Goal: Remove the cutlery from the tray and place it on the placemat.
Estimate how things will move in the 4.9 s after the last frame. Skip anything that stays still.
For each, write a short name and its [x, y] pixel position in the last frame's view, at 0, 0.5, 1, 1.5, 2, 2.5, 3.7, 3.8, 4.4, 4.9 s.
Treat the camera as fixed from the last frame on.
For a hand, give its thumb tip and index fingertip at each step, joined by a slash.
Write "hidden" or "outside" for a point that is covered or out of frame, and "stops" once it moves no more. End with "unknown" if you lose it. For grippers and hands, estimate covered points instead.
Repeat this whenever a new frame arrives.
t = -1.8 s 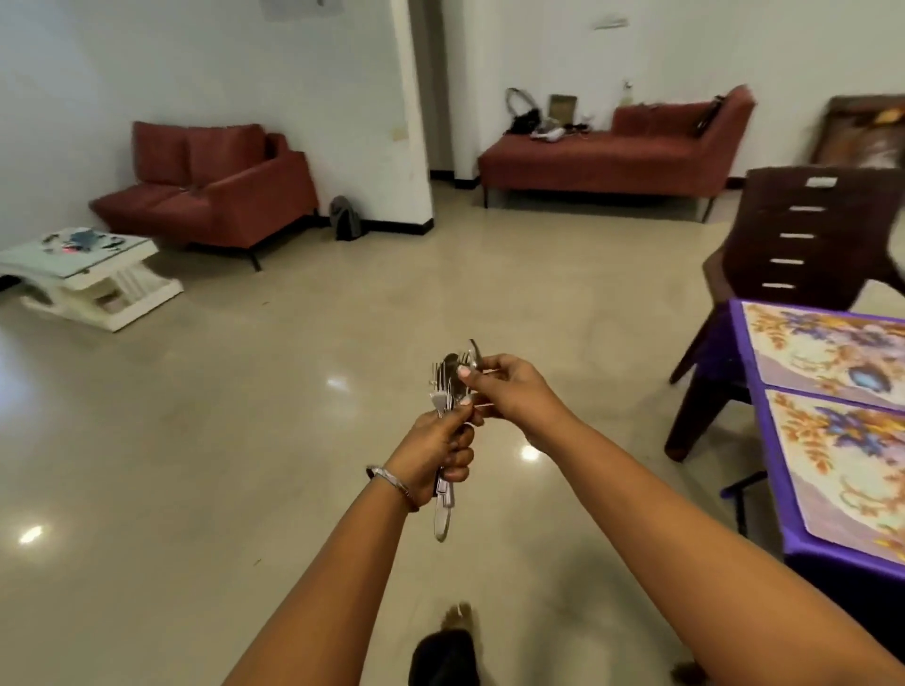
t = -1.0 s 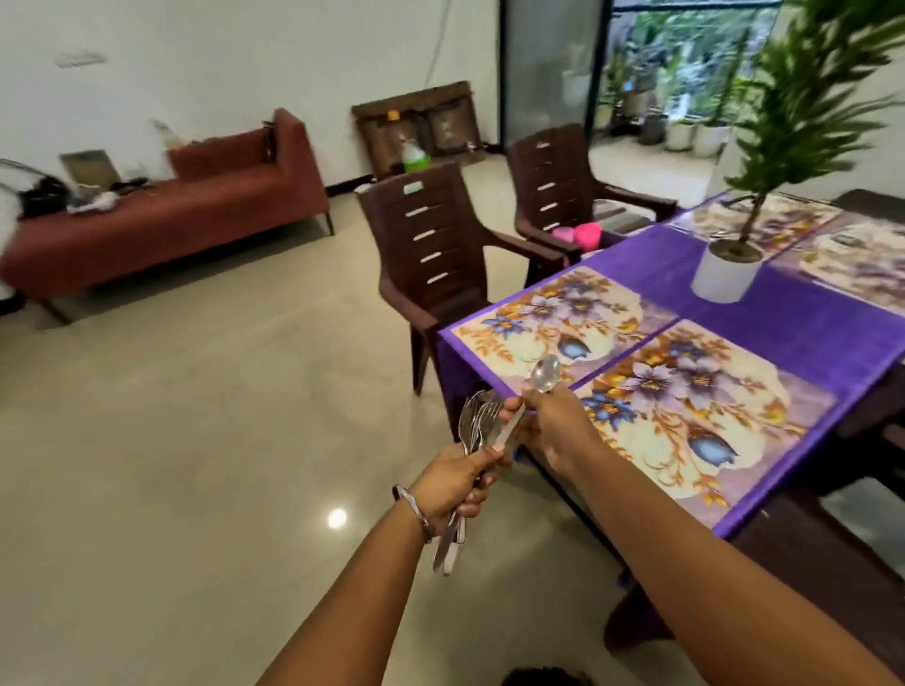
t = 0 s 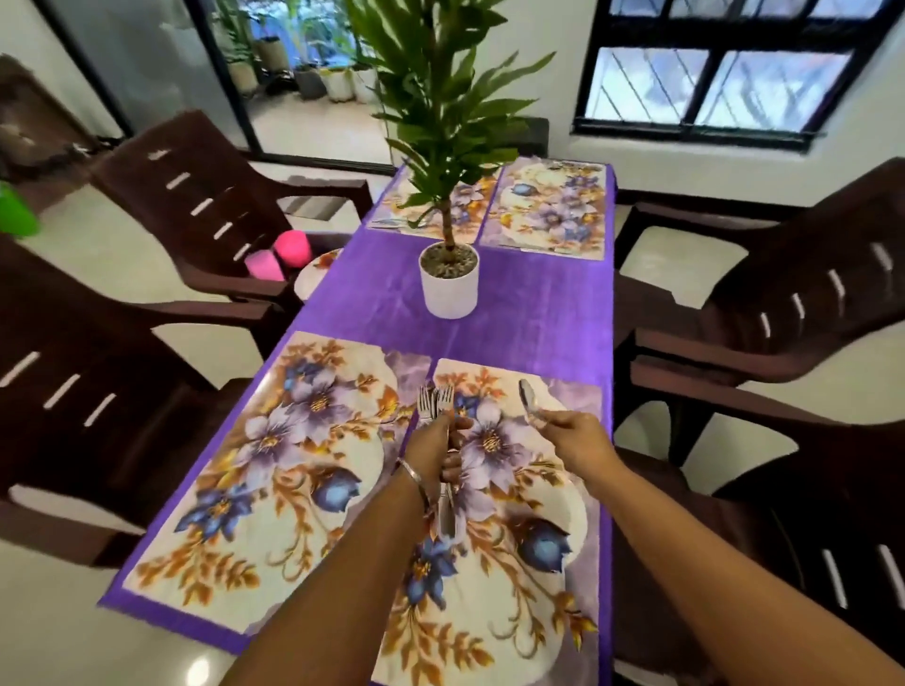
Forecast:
bunch of steel cutlery: [441, 453] [457, 441] stops
steel spoon: [533, 407] [535, 398] [537, 386] [541, 393] [534, 385] stops
steel fork: hidden hidden hidden hidden [468, 419] [473, 414] [531, 379] stops
left hand: [452, 414]/[467, 428] [467, 410]/[483, 419] [471, 412]/[486, 421] [470, 419]/[485, 422] [474, 408]/[484, 418] stops
right hand: [540, 421]/[535, 415] [538, 403]/[533, 392] [538, 398]/[529, 396] [548, 403]/[547, 401] [477, 411]/[482, 408] [486, 427]/[480, 409] [540, 378]/[532, 376] [542, 378]/[533, 376] [551, 377]/[544, 366] [541, 376]/[537, 376]

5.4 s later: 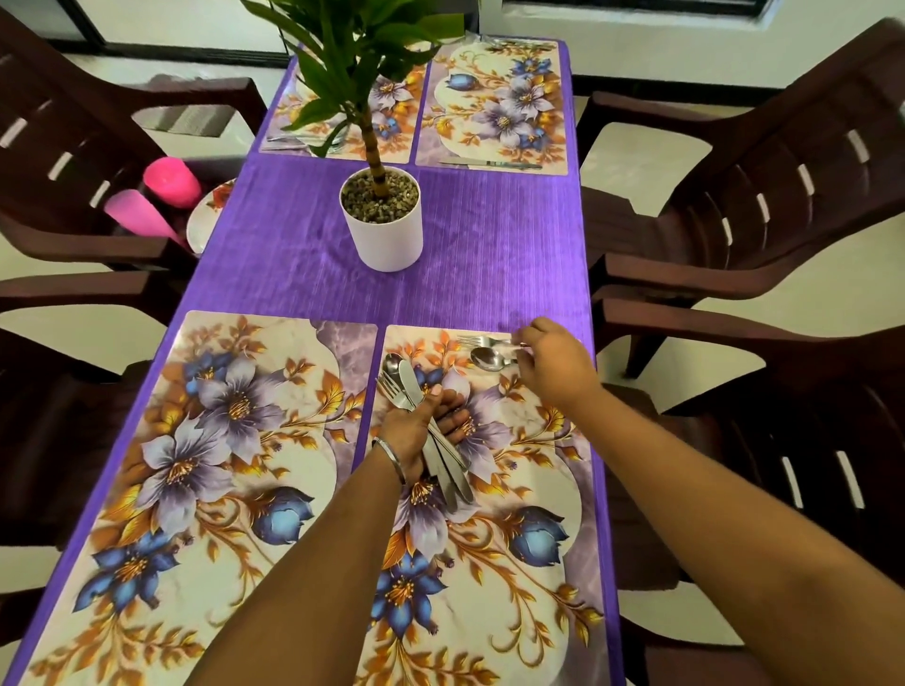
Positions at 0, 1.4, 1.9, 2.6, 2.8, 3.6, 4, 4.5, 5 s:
bunch of steel cutlery: [427, 427] [425, 428] [427, 438] [403, 621] [392, 652] outside outside outside [323, 672]
steel table knife: hidden hidden hidden [427, 582] [407, 592] [432, 633] [491, 557] [444, 616] [469, 648]
left hand: [439, 390]/[460, 398] [440, 390]/[459, 399] [436, 395]/[458, 402] [406, 564]/[441, 555] [392, 597]/[430, 583] [436, 683]/[454, 640] outside/[368, 677] outside/[338, 675] [376, 676]/[324, 670]
right hand: [523, 350]/[516, 335] [521, 360]/[513, 345] [479, 404]/[476, 400] [413, 640]/[421, 624] [405, 646]/[409, 630] [401, 664]/[416, 670] [453, 575]/[441, 577] [441, 670]/[420, 625] outside/[473, 676]

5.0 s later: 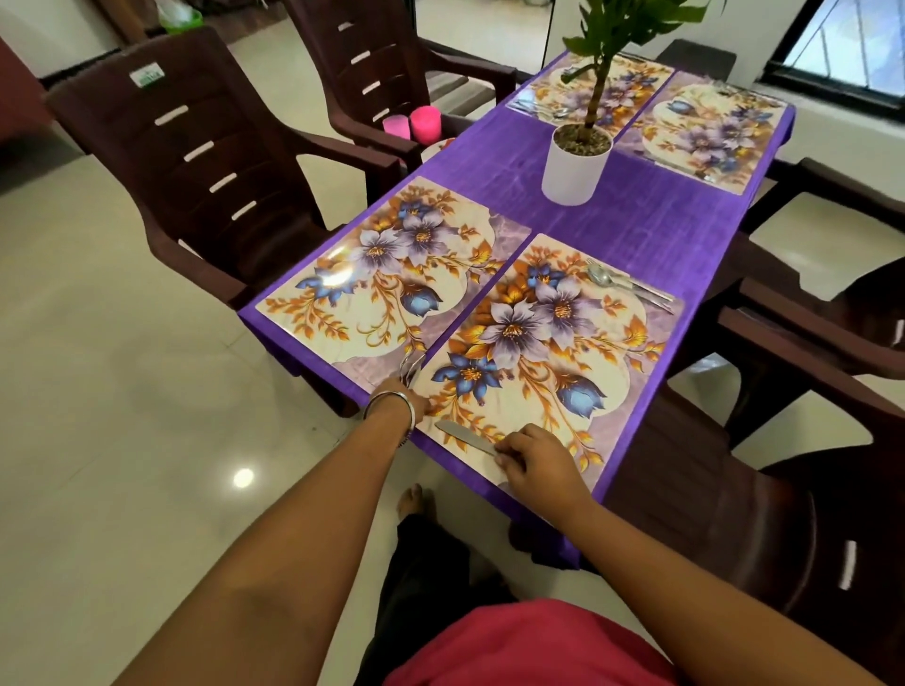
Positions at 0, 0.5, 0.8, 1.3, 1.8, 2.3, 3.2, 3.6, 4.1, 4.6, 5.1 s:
bunch of steel cutlery: [406, 382] [405, 376] [406, 376] [385, 389] [338, 250] [339, 196] [379, 221] [378, 218] [377, 216] [378, 213] [350, 240]
steel table knife: hidden hidden hidden hidden [343, 263] [419, 225] [457, 218] [459, 213] [468, 206] stops
left hand: [436, 400]/[403, 389] [433, 404]/[401, 390] [434, 405]/[404, 393] [421, 359]/[422, 386] [371, 239]/[377, 254] [360, 206]/[352, 211] [395, 217]/[404, 230] [394, 216]/[403, 228] [392, 216]/[401, 227] [391, 215]/[398, 226] [345, 253]/[354, 247]
right hand: [499, 449]/[494, 440] [499, 460]/[494, 451] [498, 460]/[495, 453] [477, 395]/[479, 387] [383, 232]/[389, 235] [454, 225]/[447, 217] [423, 224]/[448, 208] [411, 223]/[447, 205] [421, 215]/[453, 198] [421, 215]/[457, 196] [342, 312]/[415, 275]

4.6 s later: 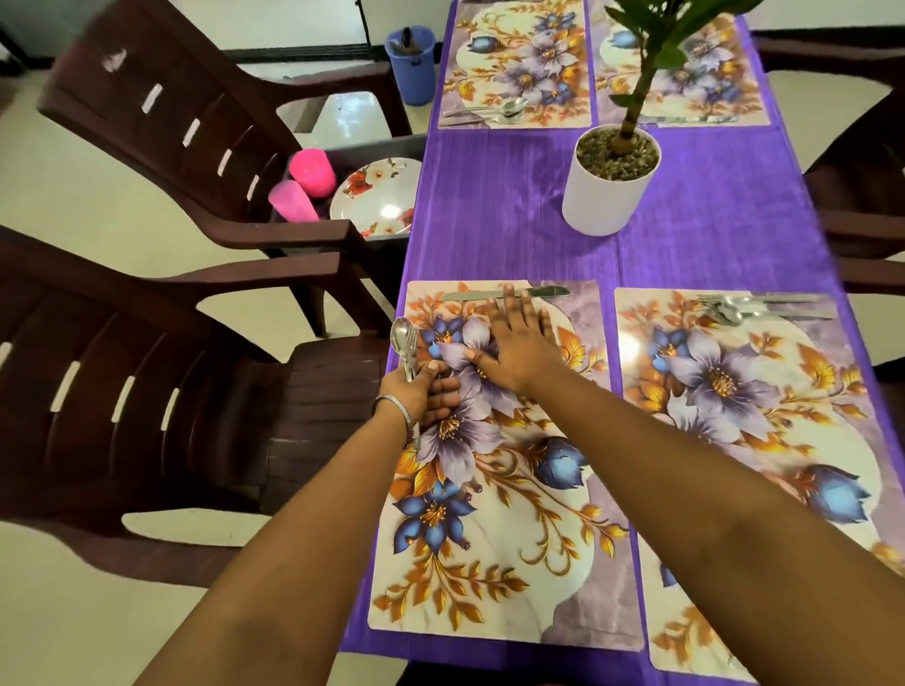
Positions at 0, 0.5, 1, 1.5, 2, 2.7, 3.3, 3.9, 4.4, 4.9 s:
bunch of steel cutlery: [409, 371] [421, 448] [408, 491] [421, 478] [421, 475] hidden hidden hidden hidden hidden
steel fork: hidden hidden hidden hidden [437, 468] [475, 571] [491, 615] [482, 621] stops
steel spoon: hidden hidden hidden hidden [420, 470] [383, 547] [411, 565] [431, 555] [447, 584] [454, 589]
left hand: [430, 367]/[442, 372] [433, 475]/[428, 450] [411, 512]/[412, 504] [419, 505]/[423, 483] [425, 501]/[442, 520] [403, 596]/[390, 603] [437, 627]/[404, 593] [424, 570]/[426, 540] [422, 591]/[443, 577] [438, 598]/[456, 587]
right hand: [470, 346]/[493, 295] [482, 557]/[532, 443] [475, 571]/[531, 460] [484, 565]/[538, 455] [491, 494]/[519, 449] [539, 592]/[530, 588] [550, 632]/[552, 627] [537, 634]/[542, 634] [536, 631]/[541, 627] [530, 621]/[546, 623]

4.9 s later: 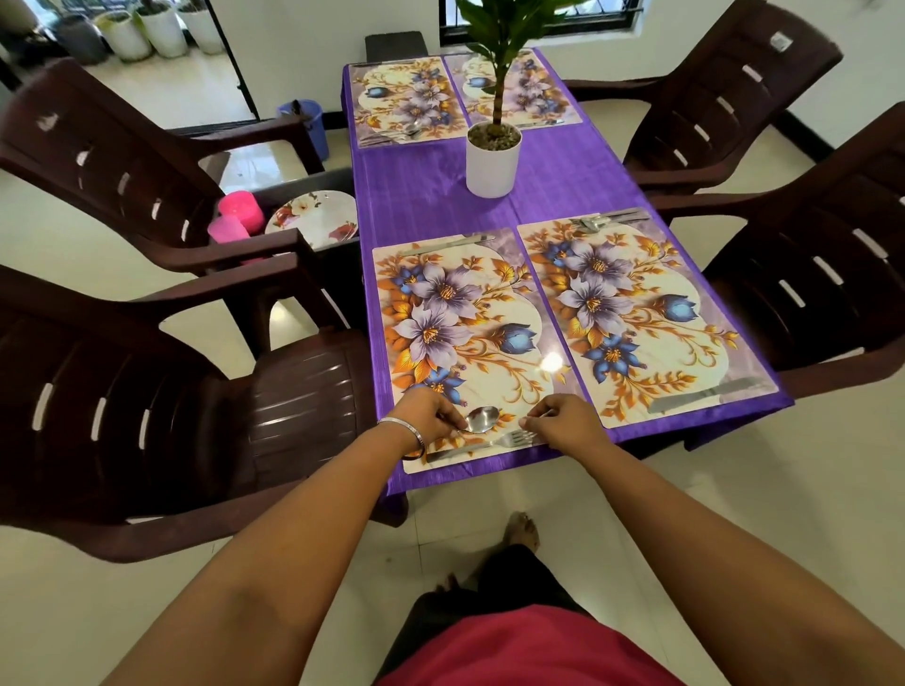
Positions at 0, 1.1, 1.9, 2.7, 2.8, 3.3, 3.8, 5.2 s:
left hand: [453, 431]/[463, 423] [465, 426]/[475, 417] [412, 424]/[422, 416] outside outside outside outside [48, 6]/[55, 6]
right hand: [520, 421]/[531, 421] [529, 429]/[534, 423] [508, 411]/[510, 412] outside outside outside outside outside

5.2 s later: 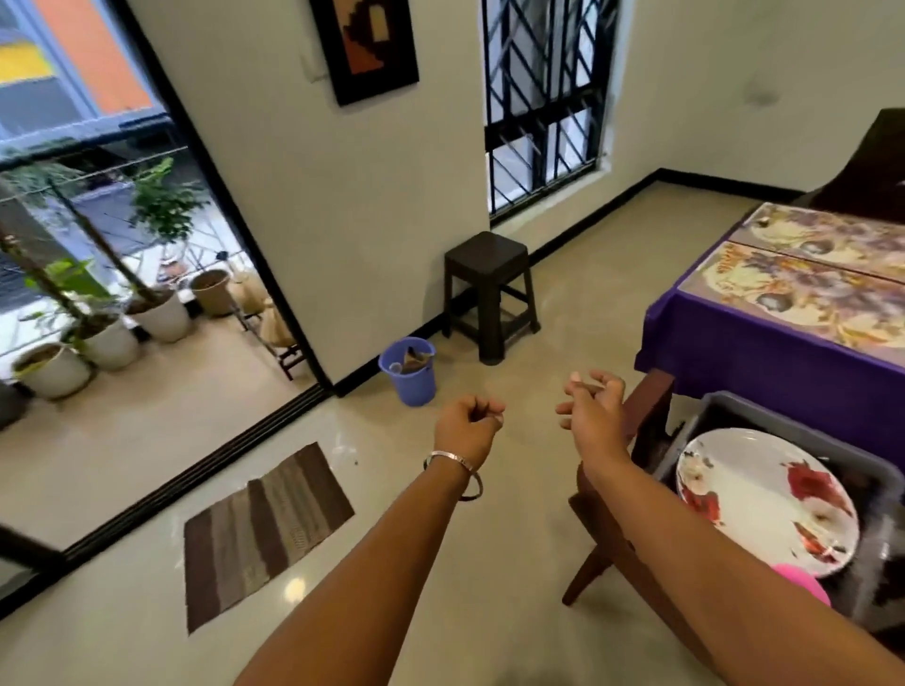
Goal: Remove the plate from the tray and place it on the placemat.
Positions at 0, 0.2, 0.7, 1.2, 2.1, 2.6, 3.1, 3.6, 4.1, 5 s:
white rose-patterned plate: [766, 499] [766, 499] [766, 499] [766, 499] [755, 495] [773, 480] [735, 373] [703, 284] [780, 254] [794, 286]
stack of white rose-patterned plates: hidden hidden hidden [757, 420] [746, 501] [765, 487] [734, 386] [675, 274] [718, 213] [730, 193]
left hand: [493, 420]/[498, 414] [507, 358]/[516, 350] [617, 331]/[638, 324] [720, 385]/[734, 380] [727, 445]/[723, 431] [734, 424]/[730, 416] [724, 310]/[703, 327] [671, 203]/[661, 244] [699, 174]/[687, 197] [688, 170]/[680, 198]
right hand: [578, 375]/[588, 371] [595, 338]/[606, 339] [694, 355]/[709, 368] [780, 418]/[808, 456] [803, 558]/[801, 600] [850, 562]/[844, 597] [841, 430]/[844, 457] [785, 290]/[783, 310] [829, 271]/[840, 287] [797, 309]/[812, 330]

